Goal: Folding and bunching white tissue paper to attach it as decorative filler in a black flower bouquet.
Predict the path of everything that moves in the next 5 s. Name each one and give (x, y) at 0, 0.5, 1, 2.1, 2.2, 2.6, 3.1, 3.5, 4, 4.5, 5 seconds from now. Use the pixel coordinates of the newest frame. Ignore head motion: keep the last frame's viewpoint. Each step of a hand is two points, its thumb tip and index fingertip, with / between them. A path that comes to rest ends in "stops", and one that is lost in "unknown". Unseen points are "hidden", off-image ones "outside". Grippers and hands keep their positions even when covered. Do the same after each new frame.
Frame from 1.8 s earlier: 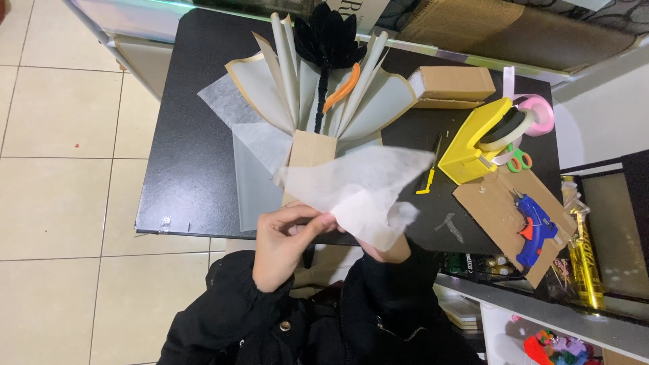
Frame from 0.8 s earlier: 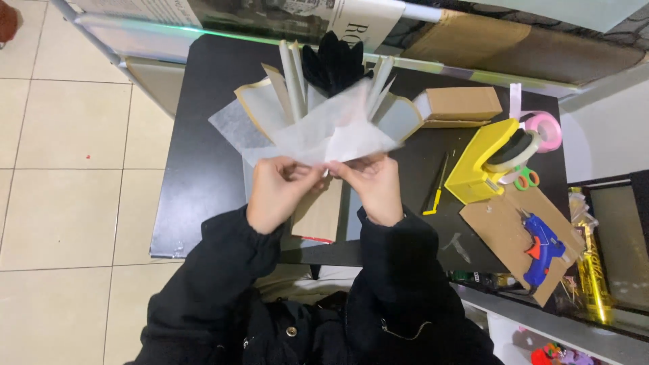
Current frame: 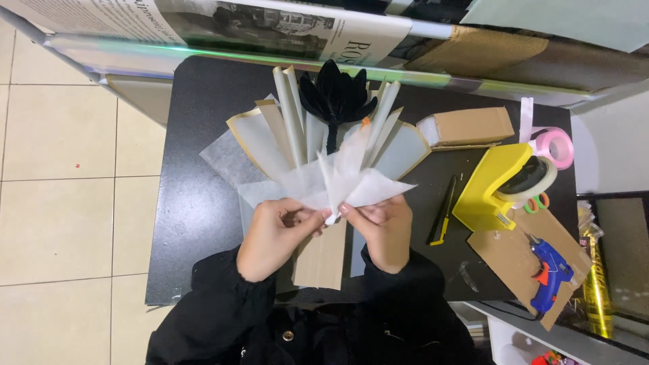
white tissue paper sheet: (333, 182) (341, 183) (339, 179) (333, 180) (333, 182) (336, 184) (340, 189) stops
left hand: (326, 215)/(326, 217) (313, 207)/(309, 210) (322, 235)/(339, 213) (335, 251)/(339, 213) (334, 251)/(339, 213) (324, 248)/(325, 218) (312, 233)/(315, 219) (310, 213)/(312, 210) (315, 210)/(311, 209) (324, 225)/(327, 216) (317, 220)/(317, 221)
right hand: (343, 208)/(358, 191) (334, 216)/(361, 206) (340, 214)/(365, 209) (360, 202)/(362, 202) (349, 211)/(353, 210) (343, 210)/(350, 228) (332, 215)/(348, 215) (336, 215)/(355, 224) (335, 217)/(352, 226) (334, 212)/(340, 209) (331, 212)/(345, 196)

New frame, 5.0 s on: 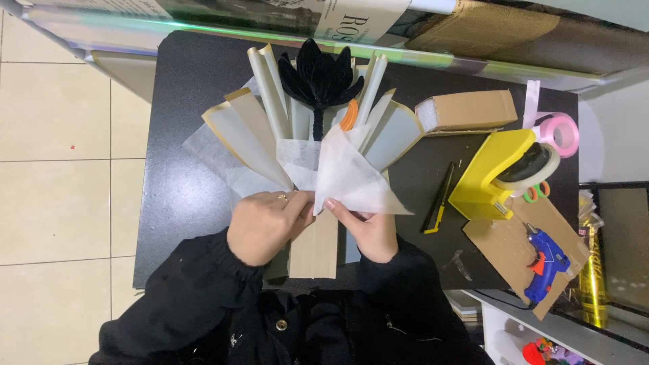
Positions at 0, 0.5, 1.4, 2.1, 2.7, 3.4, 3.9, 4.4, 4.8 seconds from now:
white tissue paper sheet: (335, 172) (327, 171) (326, 165) stops
left hand: (306, 204)/(305, 206) (307, 211)/(303, 211) (323, 234)/(331, 204) (323, 235)/(333, 203) (326, 238)/(328, 208) (327, 241)/(329, 210) (327, 241)/(328, 213) (327, 239)/(333, 208) (327, 238)/(334, 203)
right hand: (320, 196)/(335, 180) (319, 191)/(335, 180) (348, 176)/(371, 179) (397, 174)/(406, 175) (347, 177)/(350, 160) (346, 200)/(337, 194) (353, 203)/(344, 196) (351, 196)/(338, 194) (347, 193)/(343, 192)

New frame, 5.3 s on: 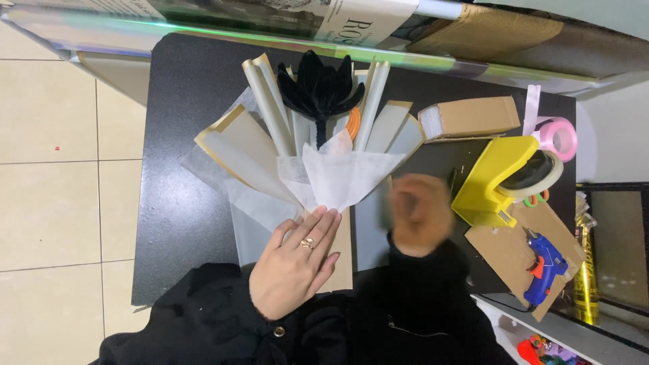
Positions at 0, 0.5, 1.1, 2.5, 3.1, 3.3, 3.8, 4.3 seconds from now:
white tissue paper sheet: (331, 176) (333, 176) (326, 175) (333, 174) (331, 176) (329, 175) (322, 178) (314, 182)
wrapped black flower bouquet with cardboard base: (321, 143) (321, 143) (321, 143) (321, 143) (321, 143) (315, 146) (309, 150) (303, 155)
left hand: (339, 253)/(339, 216) (341, 253)/(340, 215) (342, 256)/(340, 219) (340, 256)/(342, 218) (332, 256)/(339, 221) (330, 259)/(336, 226) (328, 269)/(322, 239) (319, 270)/(310, 244)
right hand: (396, 193)/(395, 189) (372, 198)/(367, 186) (352, 183)/(356, 183) (391, 212)/(385, 204) (344, 213)/(341, 212) (337, 215)/(342, 215) (330, 219)/(335, 215) (323, 221)/(335, 203)

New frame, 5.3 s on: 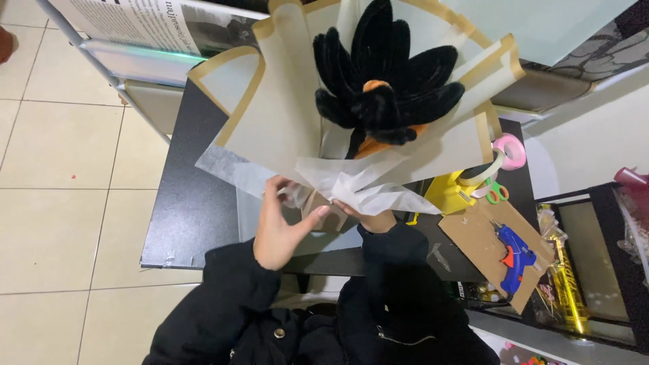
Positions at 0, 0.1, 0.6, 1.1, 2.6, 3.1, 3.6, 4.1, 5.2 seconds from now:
white tissue paper sheet: (357, 185) (355, 193) (344, 164) (345, 161) (340, 166) (334, 169) (330, 176) stops
wrapped black flower bouquet with cardboard base: (350, 137) (348, 140) (338, 121) (337, 120) (352, 142) (353, 143) (347, 144) (347, 145) (332, 136)
left hand: (328, 210)/(292, 182) (342, 211)/(307, 170) (337, 189)/(315, 154) (338, 190)/(322, 154) (328, 203)/(334, 187) (329, 213)/(325, 185) (331, 219)/(320, 185) (331, 220)/(323, 186) (322, 209)/(310, 176)
right hand: (353, 214)/(347, 191) (347, 214)/(343, 189) (326, 199)/(350, 163) (345, 181)/(367, 167) (382, 186)/(349, 192) (355, 190)/(364, 186) (350, 189)/(358, 187) (341, 218)/(345, 207) (398, 138)/(405, 135)

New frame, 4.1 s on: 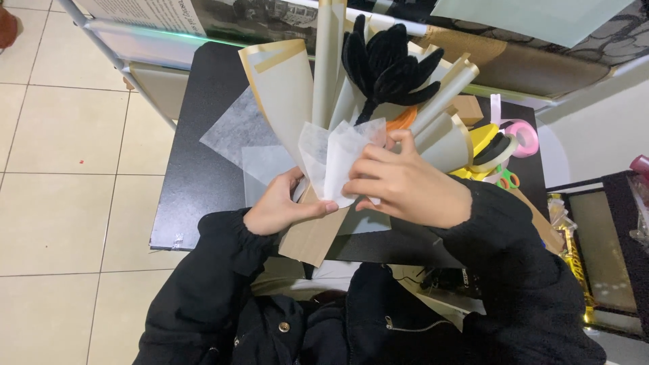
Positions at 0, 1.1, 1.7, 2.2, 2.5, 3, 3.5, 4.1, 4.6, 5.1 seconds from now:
white tissue paper sheet: (339, 159) (342, 161) (331, 156) (334, 149) (353, 138) (384, 149) (347, 159) (346, 168) (342, 182) (341, 193)
wrapped black flower bouquet with cardboard base: (357, 130) (340, 122) (334, 115) (321, 112) (320, 111) (319, 127) stops
left hand: (339, 206)/(331, 173) (330, 195)/(318, 161) (331, 196)/(314, 152) (340, 198)/(306, 150) (335, 188)/(308, 155) (314, 179)/(285, 171) (335, 188)/(344, 170) (344, 192)/(335, 203) (344, 206)/(321, 179) (337, 219)/(322, 204)
right hand: (349, 204)/(353, 194) (411, 121)/(419, 118) (385, 179)/(378, 179) (349, 182)/(401, 160) (398, 166)/(425, 144) (418, 175)/(415, 151) (381, 200)/(388, 182) (354, 199)/(357, 199) (359, 208)/(362, 209) (364, 213)/(388, 181)

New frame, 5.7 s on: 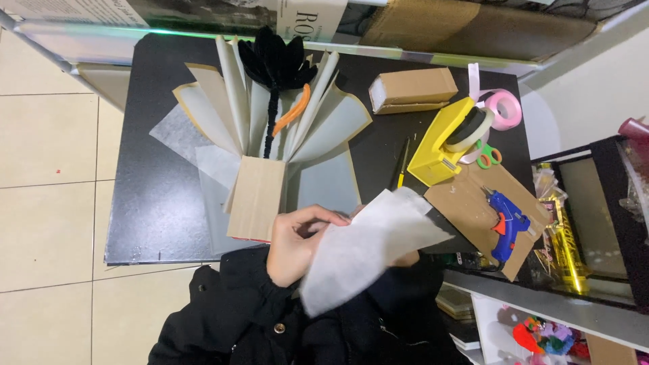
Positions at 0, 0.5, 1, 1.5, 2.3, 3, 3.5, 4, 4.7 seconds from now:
white tissue paper sheet: (365, 241) (374, 218) (380, 209) (374, 209) (373, 197) (371, 195) (369, 194) (378, 226) (387, 225)
left hand: (344, 230)/(346, 224) (350, 217)/(354, 211) (359, 215)/(356, 211) (361, 212)/(363, 206) (360, 214)/(356, 209) (363, 214)/(358, 201) (348, 218)/(354, 207) (352, 228)/(369, 225) (358, 231)/(369, 236)
right hand: (352, 221)/(374, 188) (361, 222)/(369, 203) (363, 216)/(371, 213) (368, 213)/(374, 209) (363, 225)/(370, 220) (368, 219)/(366, 212) (364, 236)/(363, 222) (349, 246)/(363, 211) (396, 197)/(425, 193)

